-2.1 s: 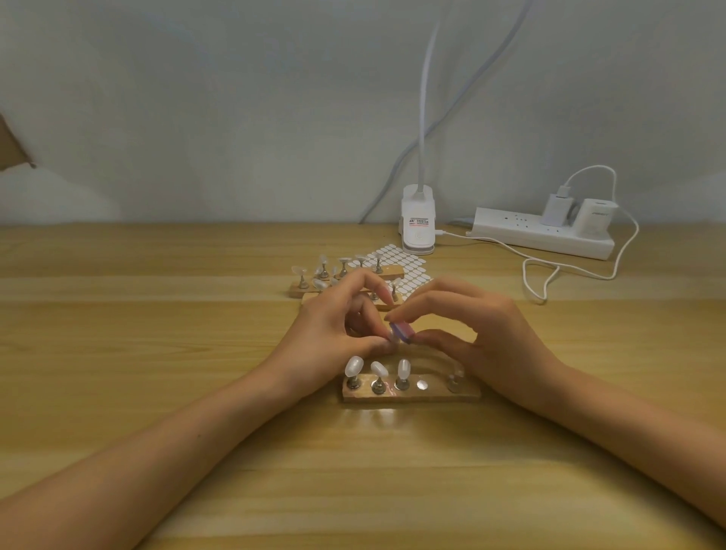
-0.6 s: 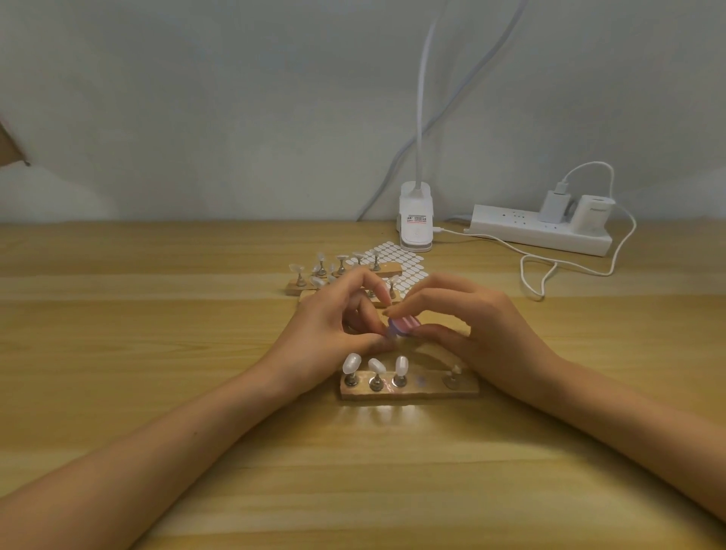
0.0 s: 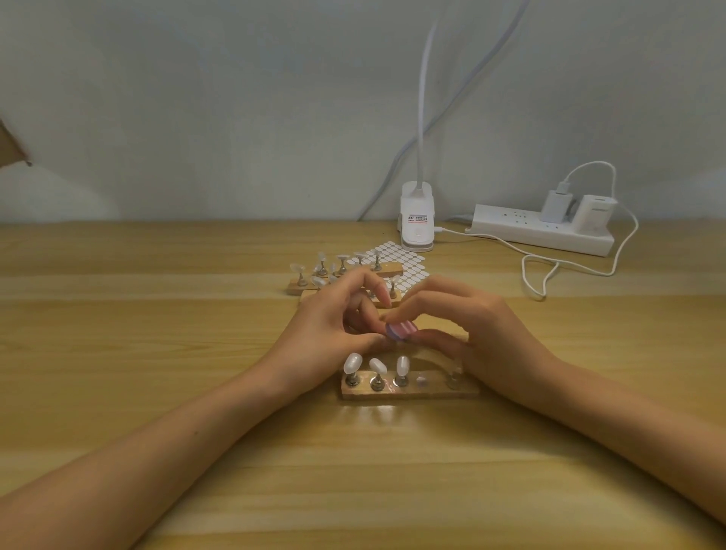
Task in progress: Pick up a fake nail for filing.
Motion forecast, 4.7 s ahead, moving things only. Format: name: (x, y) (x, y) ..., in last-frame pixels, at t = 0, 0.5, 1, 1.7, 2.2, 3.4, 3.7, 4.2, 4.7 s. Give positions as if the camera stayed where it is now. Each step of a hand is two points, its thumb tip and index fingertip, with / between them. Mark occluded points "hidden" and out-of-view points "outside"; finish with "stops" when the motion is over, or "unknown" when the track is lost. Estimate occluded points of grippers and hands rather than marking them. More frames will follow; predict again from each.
right hand: (404, 334)/(390, 322) (407, 331)/(396, 317) (407, 330)/(398, 316) (407, 329)/(395, 316) (406, 330)/(390, 317) (404, 332)/(383, 317) (406, 322)/(388, 308) (410, 319)/(391, 302) (409, 329)/(398, 313)

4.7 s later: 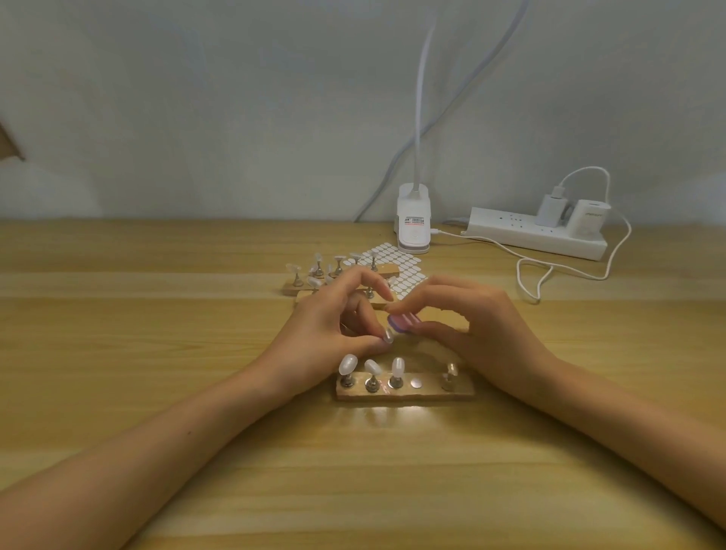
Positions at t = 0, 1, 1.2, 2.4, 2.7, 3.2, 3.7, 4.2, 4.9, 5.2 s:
pink and purple nail buffer: (403, 322) (401, 328) (409, 312) (398, 340) (399, 332) (405, 325) (405, 321) (399, 335) (405, 322) (398, 337)

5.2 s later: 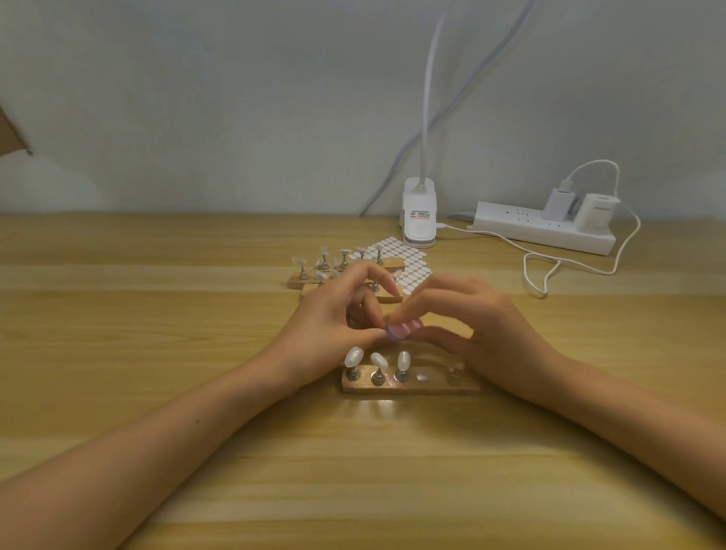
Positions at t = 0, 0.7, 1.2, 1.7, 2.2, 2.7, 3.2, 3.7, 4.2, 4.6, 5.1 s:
pink and purple nail buffer: (404, 329) (404, 329) (403, 322) (404, 324) (403, 320) (406, 321) (403, 324) (408, 316) (411, 310) (409, 316) (413, 310)
right hand: (406, 331)/(399, 321) (406, 328)/(398, 320) (406, 325)/(399, 317) (405, 326)/(397, 317) (405, 324)/(397, 315) (407, 324)/(398, 312) (404, 327)/(396, 316) (405, 322)/(400, 312) (407, 319)/(402, 310) (406, 320)/(401, 311) (409, 315)/(403, 309)

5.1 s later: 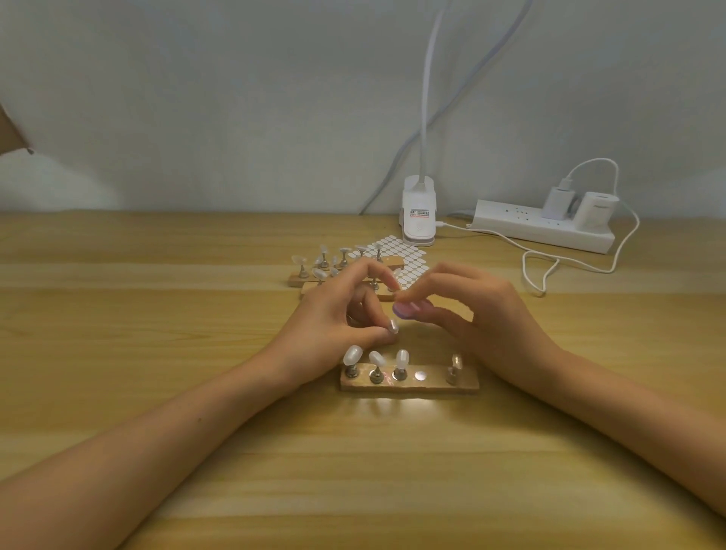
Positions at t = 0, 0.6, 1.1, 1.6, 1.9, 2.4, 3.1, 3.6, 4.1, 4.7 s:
pink and purple nail buffer: (412, 308) (402, 324) (404, 314) (408, 313) (405, 320) (402, 332) (402, 330) (403, 325) (401, 328) (414, 304)
right hand: (408, 314)/(403, 308) (400, 328)/(393, 317) (407, 318)/(395, 305) (410, 313)/(397, 298) (405, 325)/(398, 312) (404, 334)/(396, 322) (402, 337)/(396, 325) (403, 330)/(395, 320) (403, 332)/(393, 325) (410, 309)/(406, 300)

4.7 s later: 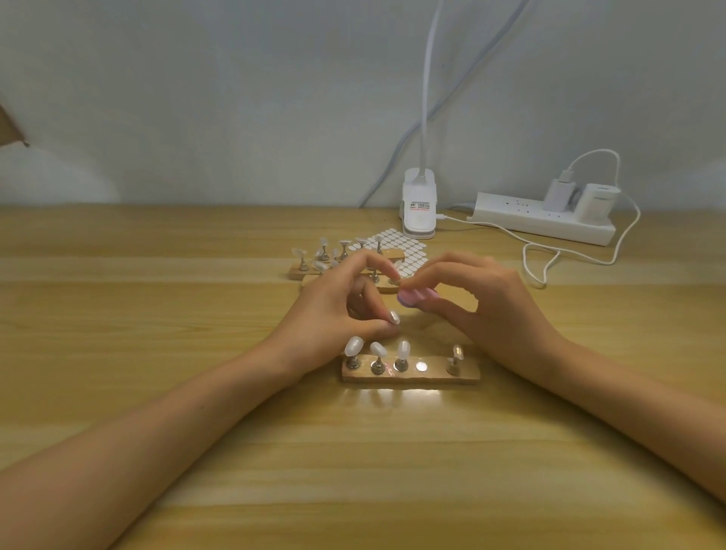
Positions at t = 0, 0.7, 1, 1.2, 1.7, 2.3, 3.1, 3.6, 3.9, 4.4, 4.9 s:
pink and purple nail buffer: (415, 296) (413, 302) (412, 302) (409, 300) (402, 305) (407, 306) (395, 308) (396, 309) (401, 301) (395, 308) (400, 310)
right hand: (411, 300)/(406, 291) (413, 305)/(404, 291) (411, 305)/(412, 292) (412, 305)/(410, 286) (403, 312)/(397, 297) (409, 312)/(399, 297) (399, 310)/(395, 297) stops

